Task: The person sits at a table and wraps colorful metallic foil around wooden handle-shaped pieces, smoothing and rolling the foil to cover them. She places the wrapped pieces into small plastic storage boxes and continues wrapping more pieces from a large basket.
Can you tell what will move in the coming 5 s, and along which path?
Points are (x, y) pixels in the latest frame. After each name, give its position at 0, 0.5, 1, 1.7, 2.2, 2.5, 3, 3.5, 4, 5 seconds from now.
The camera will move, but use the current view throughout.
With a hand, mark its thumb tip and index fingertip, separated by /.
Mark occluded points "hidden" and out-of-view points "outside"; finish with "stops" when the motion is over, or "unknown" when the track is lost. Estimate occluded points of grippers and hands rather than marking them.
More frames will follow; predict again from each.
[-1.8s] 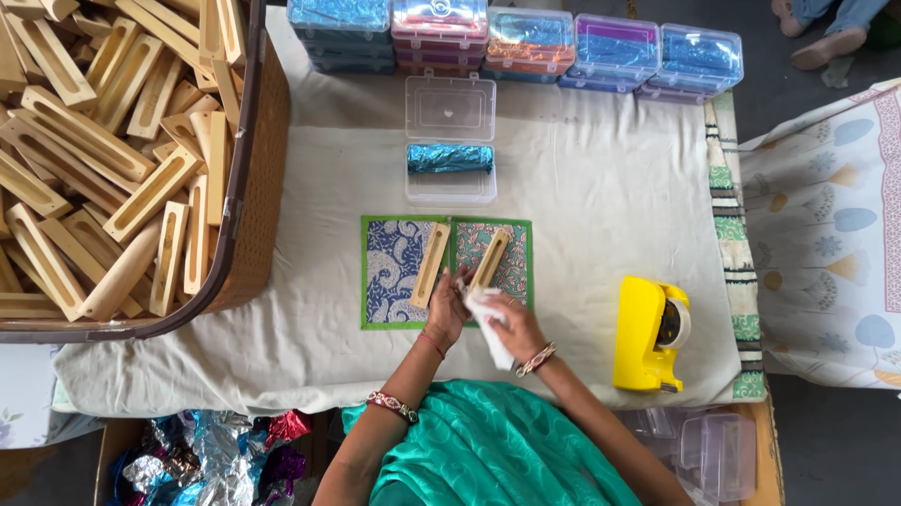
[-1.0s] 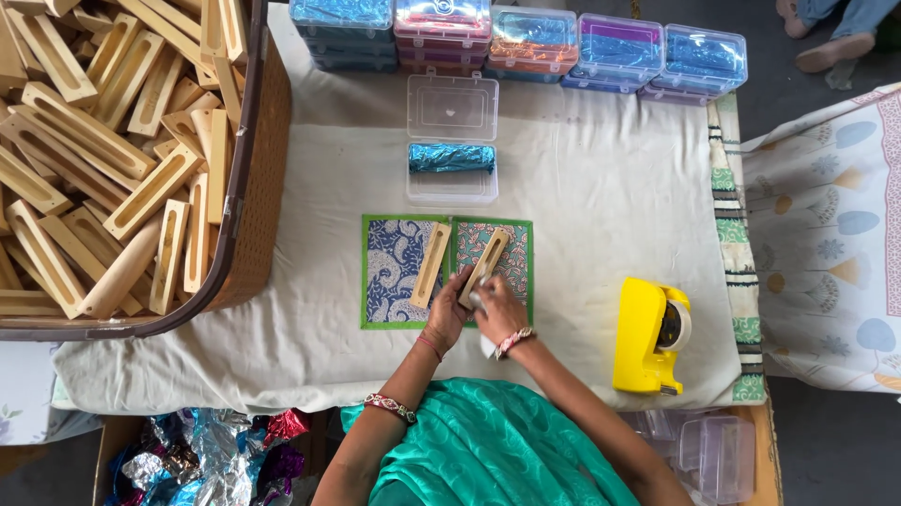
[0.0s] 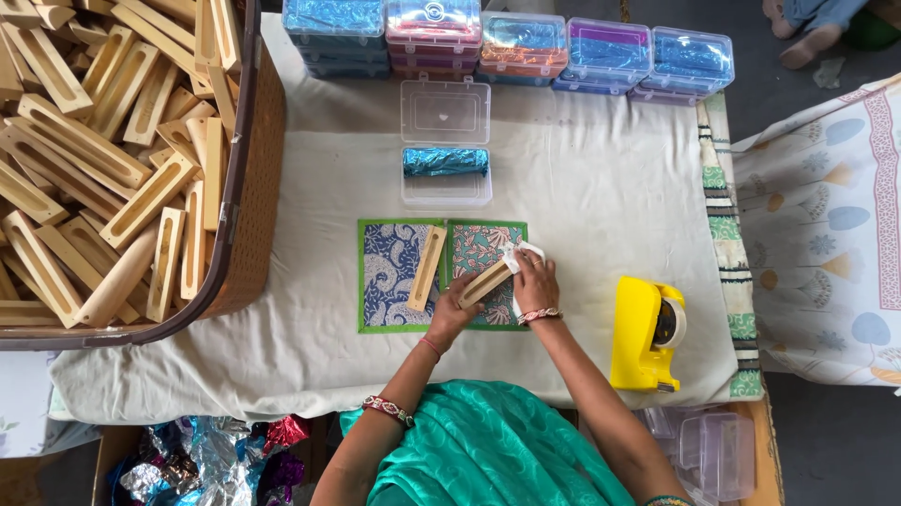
slotted wooden piece: (487, 281) (481, 278) (481, 283) (469, 264) (475, 274) (463, 278) (457, 284) (463, 279) (470, 283) (343, 244)
white wiping cloth: (520, 266) (502, 276) (504, 272) (494, 296) (509, 309) (470, 291) (475, 263) (470, 306) (472, 329) (505, 277)
left hand: (482, 304)/(477, 273) (460, 276)/(476, 284) (473, 292)/(479, 286) (468, 273)/(473, 270) (469, 279)/(475, 280) (453, 282)/(468, 285) (442, 282)/(463, 297) (434, 282)/(456, 297) (449, 286)/(462, 301) (432, 305)/(415, 289)
right hand: (519, 271)/(516, 251) (504, 273)/(503, 252) (506, 247)/(510, 241) (497, 274)/(502, 260) (505, 317)/(497, 307) (471, 306)/(459, 287) (476, 258)/(474, 243) (471, 323)/(457, 309) (474, 336)/(460, 318) (513, 279)/(504, 261)

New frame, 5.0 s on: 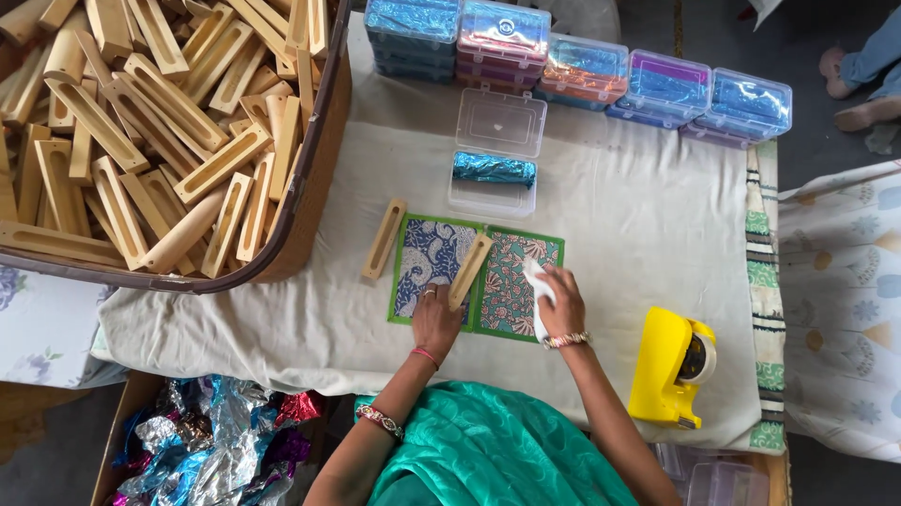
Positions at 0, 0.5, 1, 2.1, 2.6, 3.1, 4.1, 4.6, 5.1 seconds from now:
slotted wooden piece: (469, 271) (471, 274) (471, 274) (479, 270) (476, 277) (477, 280) (470, 284) (497, 281) (494, 275)
white wiping cloth: (538, 291) (484, 279) (490, 252) (455, 295) (481, 285) (487, 276) (475, 253) (516, 275) (504, 313)
left hand: (462, 311)/(447, 292) (463, 310)/(451, 289) (466, 313)/(452, 286) (455, 312)/(450, 290) (463, 314)/(448, 283) (458, 310)/(446, 276) (468, 299)/(474, 299) (477, 311)/(488, 309) (492, 312)/(499, 319)
right hand: (546, 295)/(539, 275) (478, 291)/(469, 275) (491, 257)/(484, 251) (468, 321)/(457, 304) (478, 304)/(469, 291) (492, 306)/(477, 280) (485, 268)/(479, 247) (519, 242)/(520, 241) (506, 287)/(503, 285)

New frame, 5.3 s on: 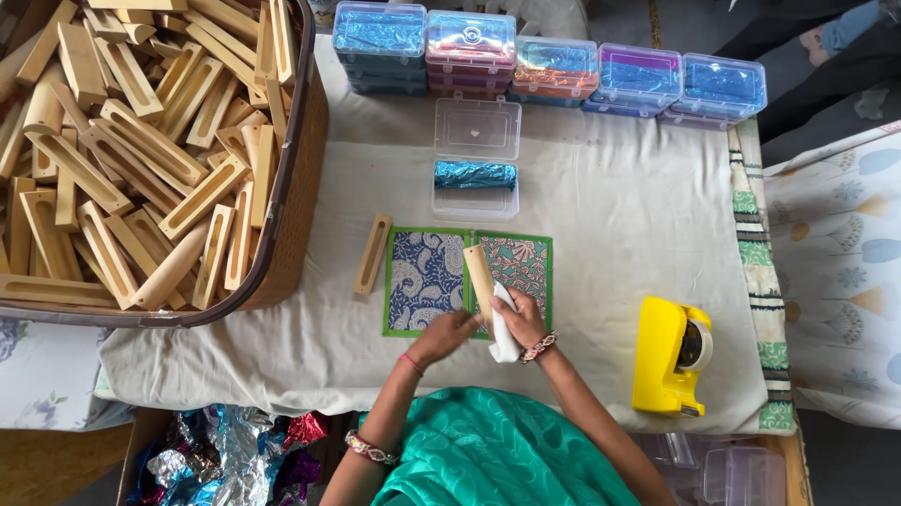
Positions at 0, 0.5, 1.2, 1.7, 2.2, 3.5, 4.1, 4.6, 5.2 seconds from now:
white wiping cloth: (504, 323) (507, 285) (500, 284) (526, 284) (508, 284) (459, 289) (463, 294) (491, 266) (509, 278)
left hand: (479, 320)/(472, 322) (455, 287)/(452, 285) (458, 297)/(455, 290) (453, 297)/(454, 282) (456, 301)/(450, 272) (456, 304)/(452, 281) stops
right hand: (495, 297)/(493, 300) (504, 269)/(511, 253) (503, 268)/(510, 249) (534, 272)/(550, 255) (515, 281)/(509, 268) (472, 304)/(453, 291) (471, 310)/(461, 292) (493, 290)/(483, 265) (516, 282)/(504, 273)

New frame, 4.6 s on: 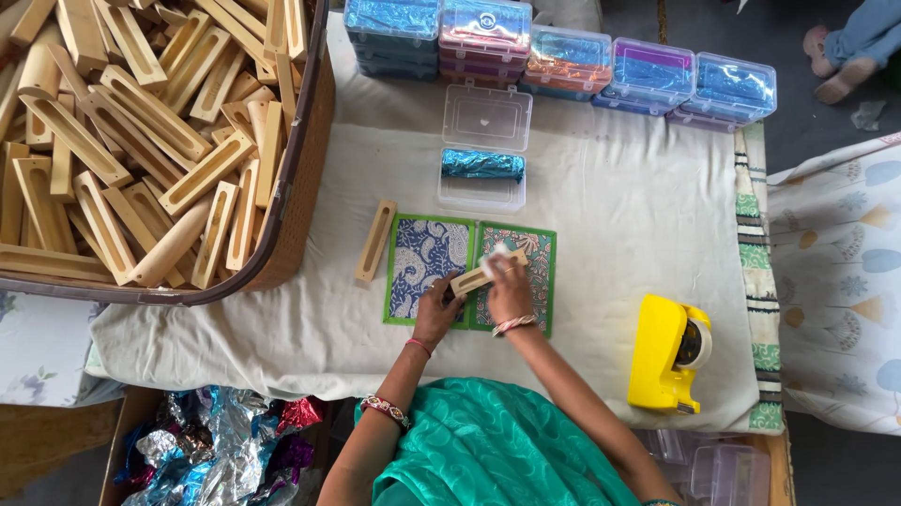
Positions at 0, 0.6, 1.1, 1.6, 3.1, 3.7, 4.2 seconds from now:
white wiping cloth: (494, 261) (512, 274) (466, 305) (512, 255) (520, 278) (461, 291) (475, 301)
left hand: (464, 298)/(458, 272) (462, 299)/(458, 272) (458, 300)/(453, 270) (461, 297)/(455, 275) (486, 283)/(472, 262) (459, 301)/(451, 276) (463, 301)/(456, 279)
right hand: (495, 285)/(486, 260) (519, 278)/(507, 269) (469, 304)/(462, 283) (515, 264)/(509, 240) (518, 265)/(532, 252) (474, 301)/(461, 290) (480, 300)/(468, 285)

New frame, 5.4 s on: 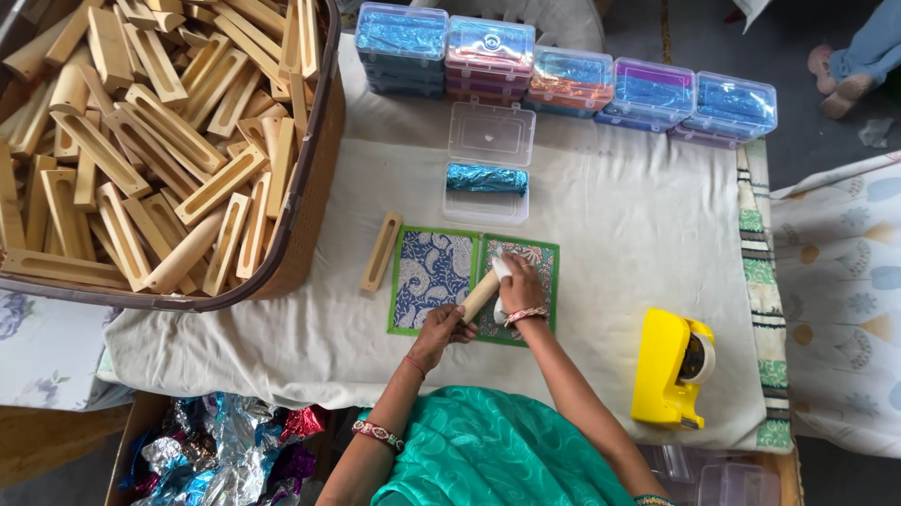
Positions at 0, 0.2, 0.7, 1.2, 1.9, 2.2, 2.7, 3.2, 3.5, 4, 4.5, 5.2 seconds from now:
slotted wooden piece: (481, 294) (498, 278) (490, 285) (482, 277) (484, 283) (481, 286) (474, 280) (476, 275) (477, 275) (480, 275) (480, 275) (462, 294)
white wiping cloth: (501, 281) (502, 307) (500, 306) (514, 283) (469, 311) (511, 283) (473, 299) (487, 293) (464, 325) (475, 299) (466, 296) (469, 305)
left hand: (461, 306)/(468, 315) (472, 305)/(485, 311) (482, 309)/(477, 317) (466, 300)/(454, 275) (464, 310)/(464, 285) (471, 311)/(466, 287) (442, 285)/(460, 285) (453, 294)/(461, 285) (451, 293)/(458, 283) (444, 288)/(460, 289) (431, 282)/(459, 284) (444, 288)/(458, 284)
right hand: (508, 276)/(504, 255) (509, 273)/(503, 272) (502, 288)/(509, 278) (522, 266)/(526, 252) (470, 309)/(465, 302) (516, 271)/(513, 261) (474, 301)/(465, 286) (490, 287)/(481, 271) (469, 312)/(459, 297) (472, 288)/(466, 277) (469, 310)/(465, 293) (470, 307)/(464, 298)

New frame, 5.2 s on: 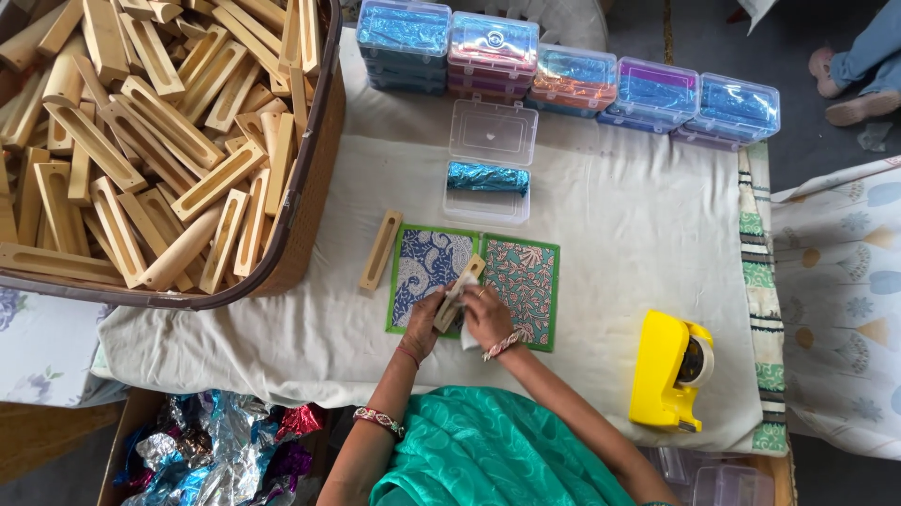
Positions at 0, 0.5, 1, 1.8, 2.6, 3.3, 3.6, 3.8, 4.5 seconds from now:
slotted wooden piece: (459, 294) (469, 306) (452, 285) (433, 262) (456, 277) (453, 285) (452, 290) (453, 288) (527, 270)
white wiping cloth: (466, 305) (493, 294) (459, 333) (514, 298) (452, 288) (448, 326) (464, 271) (453, 290) (563, 327)
left hand: (440, 288)/(455, 284) (463, 312)/(458, 283) (444, 291)/(460, 292) (418, 271)/(420, 250) (437, 290)/(452, 283) (424, 288)/(454, 285) (429, 288)/(455, 287) (420, 288)/(450, 284) (525, 297)/(529, 265)
right hand: (467, 307)/(460, 298) (491, 268)/(488, 265) (468, 309)/(467, 289) (503, 322)/(518, 281) (455, 293)/(447, 274) (451, 338)/(436, 317) (467, 270)/(457, 255) (458, 304)/(446, 285) (564, 323)/(567, 310)

